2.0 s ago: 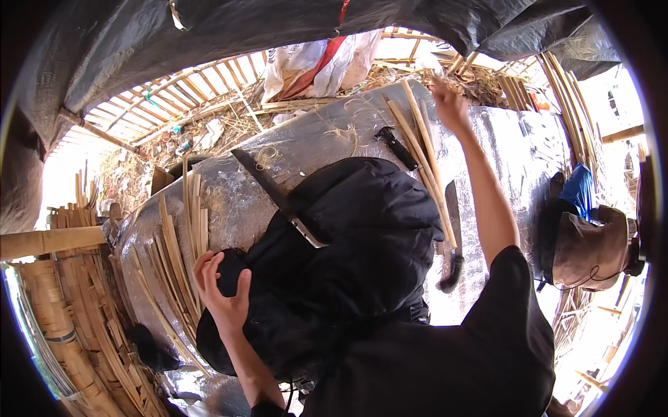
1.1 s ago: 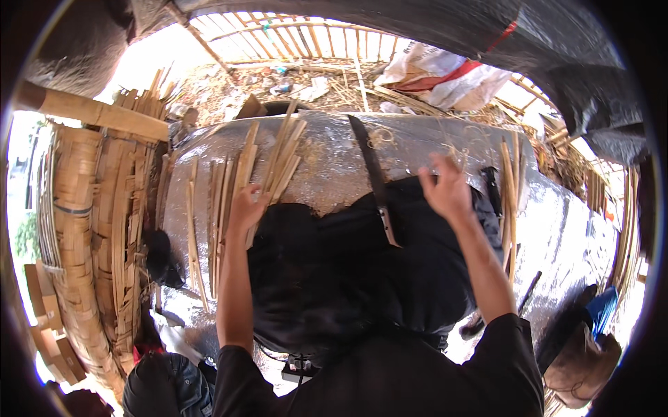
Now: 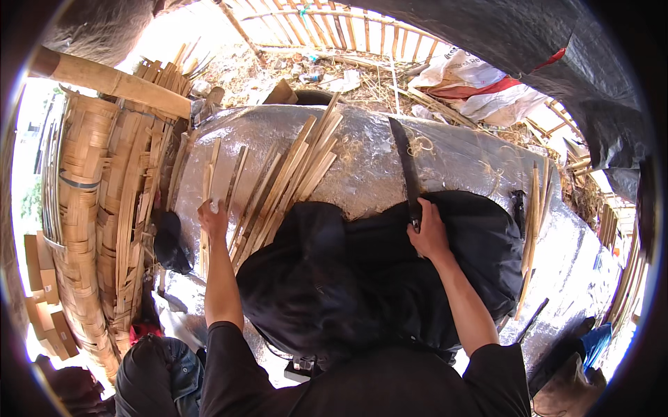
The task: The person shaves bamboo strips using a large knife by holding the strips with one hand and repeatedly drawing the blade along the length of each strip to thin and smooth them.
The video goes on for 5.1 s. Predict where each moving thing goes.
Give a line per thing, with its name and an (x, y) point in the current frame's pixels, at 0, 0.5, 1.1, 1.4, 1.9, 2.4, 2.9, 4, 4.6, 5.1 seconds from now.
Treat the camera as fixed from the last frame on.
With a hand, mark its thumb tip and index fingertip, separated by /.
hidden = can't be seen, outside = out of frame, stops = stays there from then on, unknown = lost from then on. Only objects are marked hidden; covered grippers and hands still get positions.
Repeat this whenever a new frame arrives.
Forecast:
large machete knife: (409, 177) (407, 177) (417, 173) (417, 173) (417, 173) (411, 183) (368, 160) (394, 168) (358, 160) (321, 188)
flat pale bamboo strip: (206, 217) (202, 198) (348, 223) (392, 189) (325, 255) (411, 253) (425, 250) (410, 214) (385, 222) (378, 227)
left hand: (223, 203)/(210, 200) (200, 218)/(194, 214) (336, 200)/(339, 183) (250, 172)/(222, 160) (100, 210)/(152, 213) (167, 272)/(247, 251) (207, 271)/(266, 276) (255, 311)/(300, 298) (236, 315)/(274, 301) (232, 321)/(272, 309)
right hand: (412, 224)/(420, 199) (411, 226)/(419, 200) (372, 201)/(374, 178) (409, 183)/(408, 173) (370, 183)/(368, 170) (409, 217)/(409, 226) (392, 209)/(387, 233) (394, 206)/(405, 224) (387, 213)/(382, 236) (360, 241)/(371, 252)

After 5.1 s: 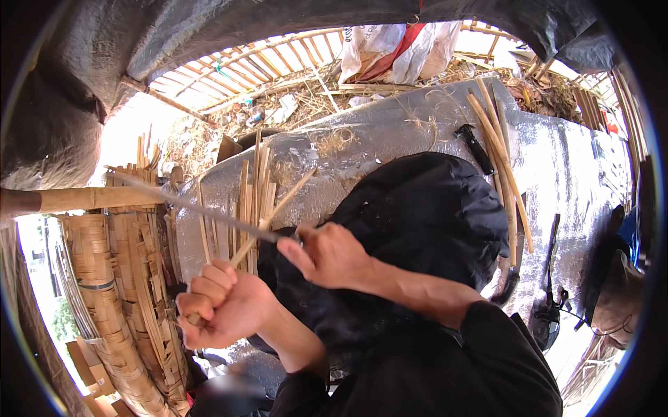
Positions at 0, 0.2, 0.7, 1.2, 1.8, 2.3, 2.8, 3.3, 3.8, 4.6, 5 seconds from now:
large machete knife: (224, 218) (291, 198) (307, 180) (288, 192) (261, 209) (327, 185) (296, 199) (254, 219) (217, 231) (289, 174) (257, 174)
flat pale bamboo strip: (259, 230) (263, 228) (258, 220) (252, 221) (254, 226) (263, 222) (253, 222) (261, 229) (261, 229) (280, 194) (273, 199)
left hand: (175, 319)/(208, 311) (185, 326)/(216, 313) (166, 308)/(196, 302) (157, 300)/(186, 300) (163, 309)/(198, 304) (177, 323)/(209, 313) (159, 308)/(189, 306) (164, 325)/(210, 317) (164, 321)/(204, 302) (170, 217)/(217, 218) (170, 236)/(215, 232)
right hand: (285, 244)/(312, 249) (316, 217)/(334, 229) (330, 202)/(346, 216) (332, 211)/(342, 225) (300, 233)/(322, 241) (341, 209)/(358, 225) (348, 205)/(360, 228) (310, 251)/(333, 255) (295, 254)/(321, 254) (324, 202)/(347, 213) (311, 203)/(336, 221)

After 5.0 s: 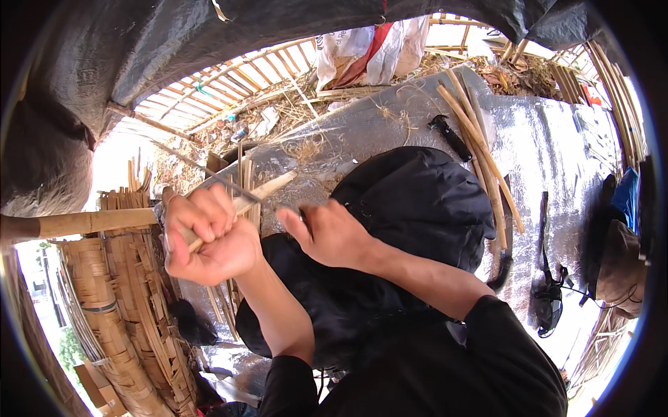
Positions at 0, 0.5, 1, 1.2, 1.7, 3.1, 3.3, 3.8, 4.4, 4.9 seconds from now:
large machete knife: (232, 186) (247, 190) (264, 198) (270, 185) (219, 209) (268, 181) (272, 195) (282, 174) (237, 230) (291, 198)
flat pale bamboo strip: (242, 204) (244, 210) (257, 213) (245, 222) (246, 223) (239, 232) (245, 221) (241, 223) (234, 235) (235, 236)
left hand: (156, 242)/(195, 237) (162, 271)/(200, 259) (191, 270)/(230, 257) (176, 291)/(215, 273) (173, 296)/(208, 278) (178, 301)/(209, 284) (178, 293)/(213, 274) (173, 302)/(206, 282) (167, 319)/(194, 306) (168, 325)/(194, 311)
right hand: (285, 208)/(312, 223) (294, 218)/(314, 233) (298, 216)/(323, 238) (305, 209)/(329, 229) (277, 236)/(301, 247) (299, 209)/(321, 227) (307, 216)/(327, 224) (311, 203)/(330, 222) (281, 246)/(307, 250) (319, 220)/(339, 234)

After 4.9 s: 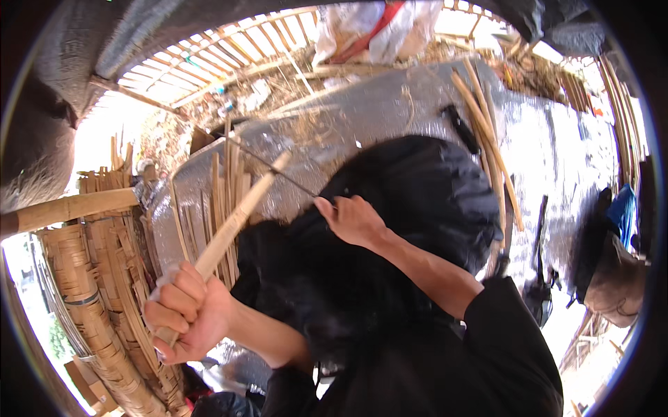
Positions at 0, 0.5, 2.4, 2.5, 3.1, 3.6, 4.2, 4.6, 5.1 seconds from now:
large machete knife: (289, 178) hidden (297, 178) (293, 180) (222, 213) (231, 213) (286, 179) (302, 162) (315, 164)
flat pale bamboo strip: (229, 231) (216, 227) (250, 237) (250, 236) (228, 241) (226, 241) (233, 235) (230, 229) (221, 230)
left hand: (154, 347)/(182, 325) (116, 332)/(151, 317) (207, 368)/(215, 340) (204, 368)/(215, 340) (151, 338)/(185, 333) (156, 341)/(186, 334) (155, 338)/(185, 331) (143, 330)/(173, 327) (132, 323)/(160, 323)
right hand: (320, 206)/(339, 220) (306, 202)/(325, 219) (323, 186)/(345, 211) (315, 199)/(339, 222) (282, 246)/(301, 250) (283, 244)/(308, 247) (308, 202)/(330, 215) (324, 188)/(343, 203) (339, 179)/(356, 196)

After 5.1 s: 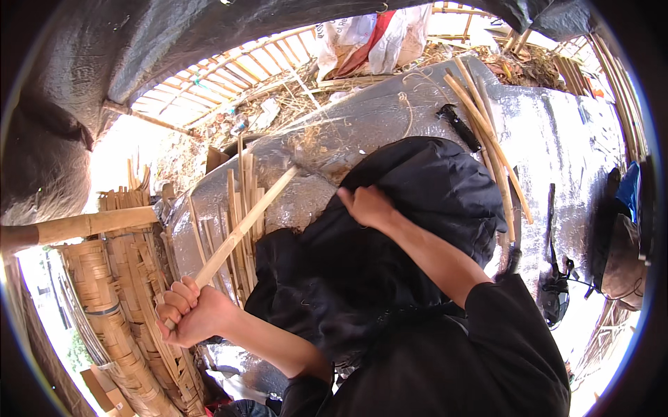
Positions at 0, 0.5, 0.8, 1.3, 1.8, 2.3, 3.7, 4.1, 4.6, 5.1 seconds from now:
large machete knife: (318, 177) (292, 199) (194, 260) (275, 225) (247, 236) (219, 247) hidden (252, 214) (316, 175) (310, 170)
flat pale bamboo strip: (234, 239) (232, 250) (242, 255) (253, 248) (245, 247) (243, 251) (245, 244) (244, 253) (242, 247) (229, 254)
left hand: (153, 321)/(180, 323) (154, 343)/(188, 327) (183, 343)/(212, 327) (198, 339)/(223, 326) (183, 340)/(207, 331) (182, 338)/(203, 330) (178, 339)/(197, 331) (185, 343)/(206, 335) (181, 339)/(201, 333) (166, 327)/(186, 323)
right hand: (342, 189)/(360, 204) (313, 214)/(330, 228) (271, 280)/(300, 287) (308, 224)/(327, 239) (295, 224)/(320, 238) (281, 254)/(306, 256) (323, 200)/(341, 216) (295, 222)/(318, 232) (321, 195)/(343, 211) (329, 184)/(346, 207)

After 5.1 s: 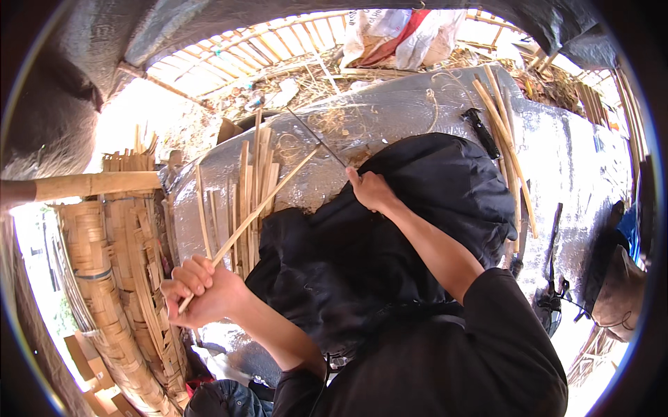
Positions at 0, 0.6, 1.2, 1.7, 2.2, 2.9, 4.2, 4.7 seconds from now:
large machete knife: (332, 152) (299, 181) (330, 150) (292, 173) (251, 191) (267, 160) (261, 194) (317, 157)
flat pale bamboo strip: (244, 225) (269, 221) (252, 219) (240, 218) (249, 208) (254, 204) (248, 200) (247, 193)
left hand: (165, 299)/(187, 295) (190, 306)/(221, 293) (164, 294)/(192, 289) (148, 296)/(172, 285) (156, 308)/(190, 275) (166, 310)/(199, 281) (149, 276)/(196, 268) (147, 279)/(188, 269)
right hand: (350, 169)/(362, 195) (324, 210)/(336, 227) (346, 171)/(358, 190) (321, 196)/(331, 218) (297, 225)/(318, 248) (300, 190)/(323, 212) (296, 203)/(310, 215) (327, 183)/(342, 201)

